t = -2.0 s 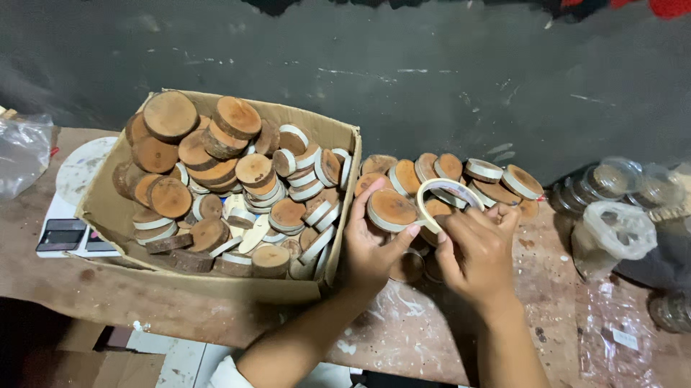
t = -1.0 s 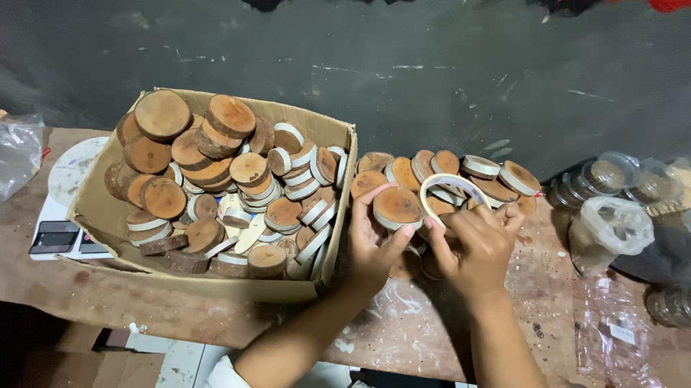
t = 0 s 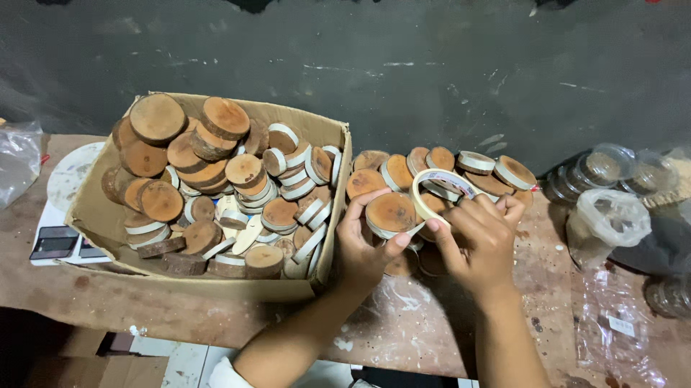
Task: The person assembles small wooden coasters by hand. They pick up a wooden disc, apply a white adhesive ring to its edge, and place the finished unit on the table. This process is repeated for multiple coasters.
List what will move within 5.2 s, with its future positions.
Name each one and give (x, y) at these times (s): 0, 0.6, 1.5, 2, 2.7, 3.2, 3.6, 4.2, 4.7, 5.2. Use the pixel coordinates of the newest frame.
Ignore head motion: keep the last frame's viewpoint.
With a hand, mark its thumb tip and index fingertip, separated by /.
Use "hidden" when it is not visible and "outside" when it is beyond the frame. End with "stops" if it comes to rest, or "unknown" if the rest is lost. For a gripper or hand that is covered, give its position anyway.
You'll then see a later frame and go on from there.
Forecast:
roll of white tape: (445, 196) (449, 196) (442, 196) (444, 194) (448, 191) (439, 200) (433, 198) (439, 202) (427, 214) (423, 218)
left hand: (413, 238)/(389, 192) (405, 228)/(382, 186) (406, 226)/(386, 188) (404, 228)/(387, 189) (419, 232)/(399, 188) (407, 231)/(400, 196) (401, 232)/(390, 201) (404, 230)/(389, 197) (406, 233)/(390, 202) (408, 234)/(393, 203)
right hand: (432, 223)/(446, 232) (424, 217)/(436, 230) (418, 215)/(429, 220) (415, 215)/(430, 222) (420, 209)/(435, 207) (418, 240)/(419, 208) (417, 238)/(409, 231) (411, 233)/(418, 235) stops

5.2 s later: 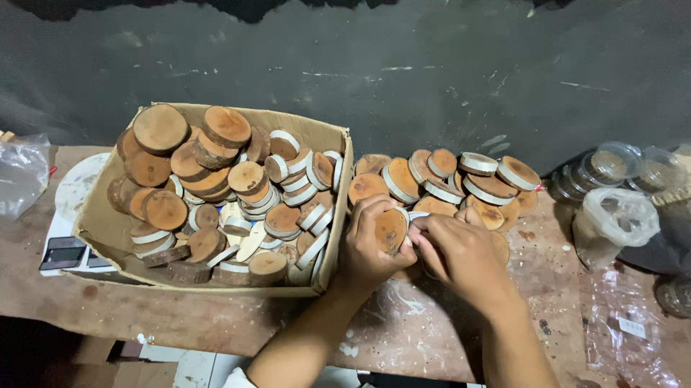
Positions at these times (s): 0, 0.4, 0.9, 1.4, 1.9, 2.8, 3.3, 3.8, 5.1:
roll of white tape: (424, 221) (429, 212) (435, 201) (441, 190) (420, 219) (494, 184) (484, 181) (476, 183) (435, 204)
reddish wooden disc: (392, 230) (392, 232) (389, 234) (379, 219) (388, 216) (439, 186) stops
pale wooden disc with dark mark: (246, 179) (246, 179) (246, 179) (246, 179) (246, 179) (246, 179) hidden hidden (402, 228)
left hand: (409, 238)/(393, 207) (411, 240)/(396, 208) (408, 241)/(390, 209) (383, 215)/(385, 201) (376, 223)/(389, 195) (402, 231)/(411, 214) (222, 179)/(235, 161) (240, 202)/(248, 162) (399, 247)/(413, 213)
right hand: (416, 237)/(419, 236) (415, 241)/(417, 240) (415, 239)/(413, 241) (448, 211)/(444, 201) (405, 234)/(417, 215) (476, 195)/(491, 180) (474, 204)/(484, 190) (467, 203)/(469, 186) (430, 229)/(434, 203)

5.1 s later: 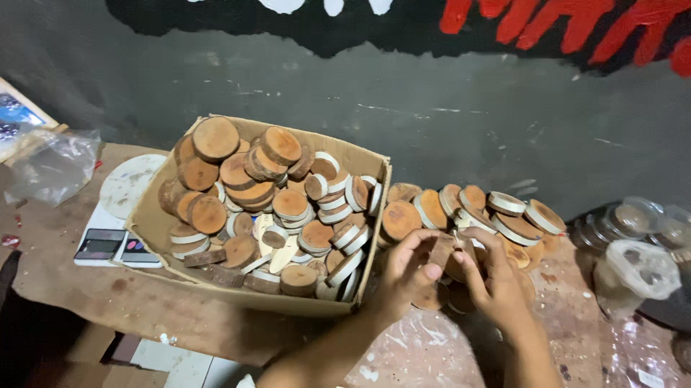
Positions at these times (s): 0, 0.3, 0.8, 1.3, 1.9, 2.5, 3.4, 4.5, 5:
roll of white tape: (466, 235) (472, 239) (530, 221) (489, 221) (486, 227) (474, 230) (467, 233) stops
pale wooden disc with dark mark: (441, 253) (437, 262) (439, 253) (435, 238) (435, 233) (439, 238) (427, 236) (433, 237) (434, 237)
left hand: (440, 270)/(450, 240) (430, 277)/(443, 247) (456, 275)/(442, 232) (449, 259)/(429, 210) (434, 246)/(434, 214) (457, 266)/(434, 215) (427, 245)/(420, 213) (447, 256)/(429, 212) (448, 255)/(428, 214)
right hand: (460, 257)/(466, 233) (463, 257)/(466, 214) (486, 224)/(494, 233) (478, 229)/(471, 228) (474, 234)/(469, 253) (476, 244)/(461, 259) (463, 245)/(462, 272) (458, 246)/(459, 269) (457, 248)/(460, 267)

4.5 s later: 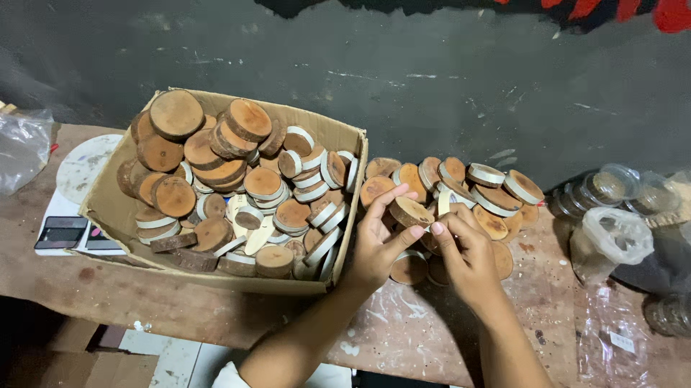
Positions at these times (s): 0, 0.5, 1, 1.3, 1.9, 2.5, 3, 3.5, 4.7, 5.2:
roll of white tape: (446, 209) (448, 210) (451, 211) (453, 212) (470, 217) (470, 210) (467, 217) (452, 226) (420, 236) (416, 237)
pale wooden disc with dark mark: (410, 213) (412, 214) (408, 212) (408, 213) (406, 215) (408, 219) (413, 223) (402, 210) (394, 207) (393, 207)
left hand: (424, 233)/(407, 188) (427, 231)/(407, 190) (422, 233)/(401, 186) (424, 233)/(400, 186) (425, 232)/(399, 190) (421, 241)/(401, 192) (433, 249)/(418, 206) (406, 221)/(394, 194) (401, 215)/(384, 192) (400, 214)/(383, 192)
right hand: (436, 222)/(437, 245) (435, 224)/(439, 244) (426, 230)/(430, 239) (426, 231)/(431, 240) (425, 234)/(430, 233) (440, 231)/(433, 216) (430, 243)/(433, 223) (432, 245)/(448, 214) (475, 218)/(453, 213) (469, 220)/(444, 241)

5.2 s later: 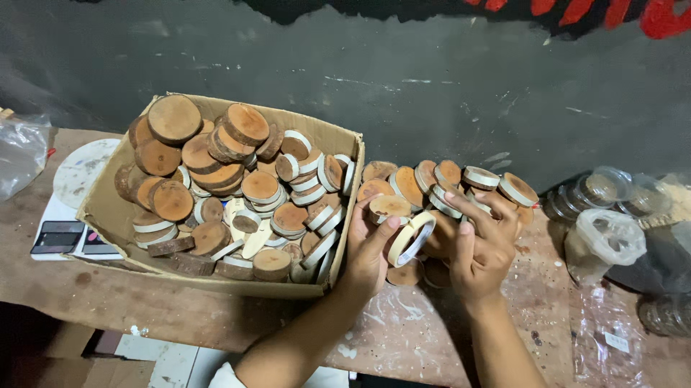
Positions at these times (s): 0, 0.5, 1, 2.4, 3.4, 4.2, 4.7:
roll of white tape: (411, 239) (410, 229) (453, 210) (465, 210) (460, 211) (468, 212) (470, 213)
pale wooden disc with dark mark: (389, 209) (388, 208) (399, 219) (425, 243) (429, 245) stops
left hand: (395, 217)/(379, 195) (397, 219)/(378, 199) (419, 238)/(382, 205) (440, 272)/(407, 228) (440, 274)/(413, 225) (445, 282)/(415, 228) (441, 280)/(417, 227)
right hand: (464, 222)/(439, 243) (382, 262)/(413, 228) (447, 223)/(448, 237) (461, 232)/(467, 248) (460, 236)/(463, 252) (463, 238)/(468, 252) (462, 237)/(468, 254)

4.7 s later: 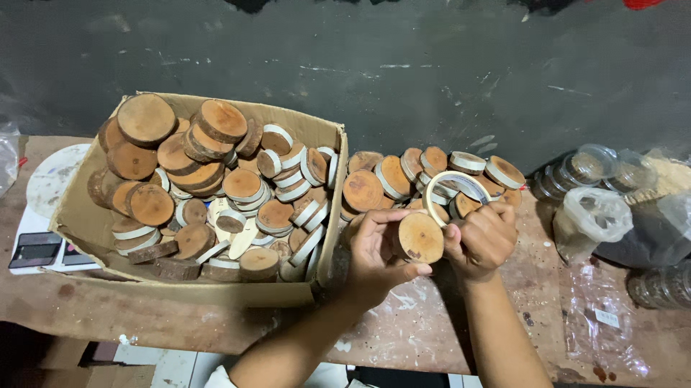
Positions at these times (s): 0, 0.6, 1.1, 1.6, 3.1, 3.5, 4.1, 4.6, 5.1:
roll of white tape: (458, 200) (434, 207) (437, 204) (440, 200) (432, 191) (440, 191) (437, 193) (434, 202) (433, 204)
pale wooden disc with dark mark: (420, 238) (390, 214) (390, 213) (393, 215) (393, 220) (396, 219) (389, 226) (385, 228) (389, 232)
left hand: (431, 271)/(405, 218) (408, 229)/(380, 199) (402, 228)/(384, 204) (407, 232)/(383, 202) (413, 238)/(387, 203) (415, 238)/(381, 198) (417, 237)/(386, 202) (405, 236)/(392, 204) (407, 244)/(396, 210)
right hand: (450, 226)/(458, 242) (424, 223)/(430, 223) (424, 219)/(442, 229) (423, 217)/(440, 228) (423, 218)/(444, 229) (425, 217)/(448, 231) (414, 217)/(428, 219) (412, 226)/(428, 229) (425, 229)/(434, 227)

